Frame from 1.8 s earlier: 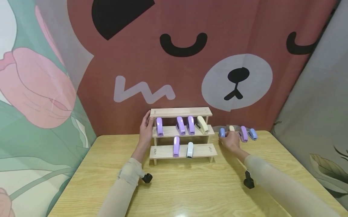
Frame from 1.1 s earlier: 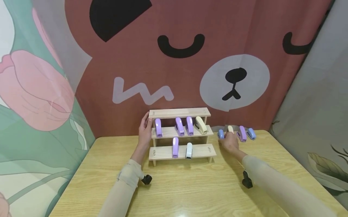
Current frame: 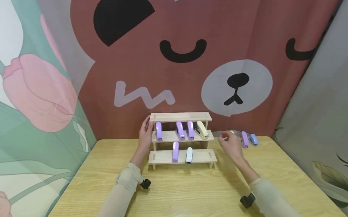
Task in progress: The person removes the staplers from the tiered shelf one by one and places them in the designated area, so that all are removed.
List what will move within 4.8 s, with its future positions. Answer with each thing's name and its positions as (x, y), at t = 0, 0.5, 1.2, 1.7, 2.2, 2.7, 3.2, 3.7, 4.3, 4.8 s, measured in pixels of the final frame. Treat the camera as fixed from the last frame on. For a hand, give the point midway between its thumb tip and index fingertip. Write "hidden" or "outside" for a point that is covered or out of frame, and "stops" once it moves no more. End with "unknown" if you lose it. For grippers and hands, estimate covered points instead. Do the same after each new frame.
cream stapler: (202, 130) (202, 130) (202, 129) (202, 129) (205, 129) (215, 132) (229, 135) (241, 141) (261, 146) (264, 149)
right hand: (222, 136) (212, 129) (204, 136) (204, 137) (206, 137) (217, 141) (229, 144) (242, 148) (262, 152) (267, 157)

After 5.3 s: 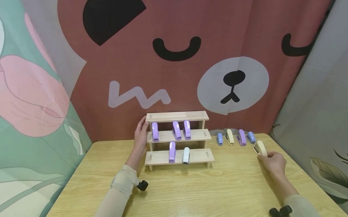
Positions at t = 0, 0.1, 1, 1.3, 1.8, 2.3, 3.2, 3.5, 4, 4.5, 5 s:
purple stapler: (187, 129) (187, 129) (187, 129) (187, 129) (187, 129) (187, 129) (187, 129) (188, 129) (189, 129) (191, 128) (196, 128)
right hand: (264, 156) (264, 155) (258, 141) (247, 140) (225, 138) (199, 138) (188, 137) (188, 137) (191, 138) (193, 135) (194, 135)

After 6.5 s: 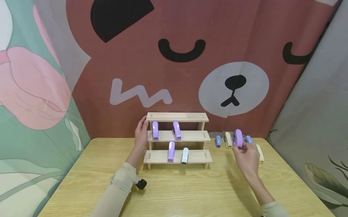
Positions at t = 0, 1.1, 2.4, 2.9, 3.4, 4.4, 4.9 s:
purple stapler: (238, 138) (248, 151) (247, 153) hidden hidden (247, 154) (247, 154)
right hand: (240, 146) (247, 158) (251, 154) (244, 145) (231, 142) (201, 142) (188, 138)

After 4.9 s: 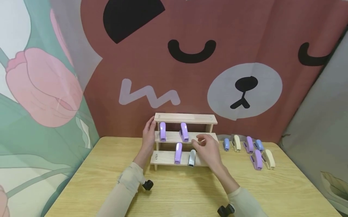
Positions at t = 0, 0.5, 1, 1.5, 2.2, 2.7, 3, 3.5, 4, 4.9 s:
purple stapler: (184, 131) (184, 131) (184, 131) (185, 131) (185, 131) (188, 128) (190, 128) (193, 128) (204, 132) (234, 137)
right hand: (195, 140) (186, 137) (185, 139) (186, 140) (188, 140) (189, 137) (192, 136) (194, 138) (203, 141) (235, 147)

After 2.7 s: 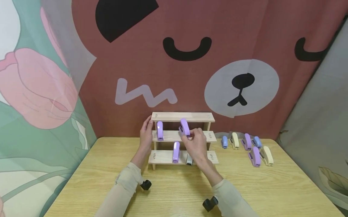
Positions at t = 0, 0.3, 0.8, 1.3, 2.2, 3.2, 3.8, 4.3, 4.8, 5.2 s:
purple stapler: (185, 127) (187, 126) (190, 127) (201, 130) (231, 135) (243, 148) (242, 152) (243, 155) (243, 156) (241, 158)
right hand: (186, 136) (189, 135) (192, 136) (200, 139) (233, 145) (242, 157) (243, 161) (246, 167) (250, 164) (244, 150)

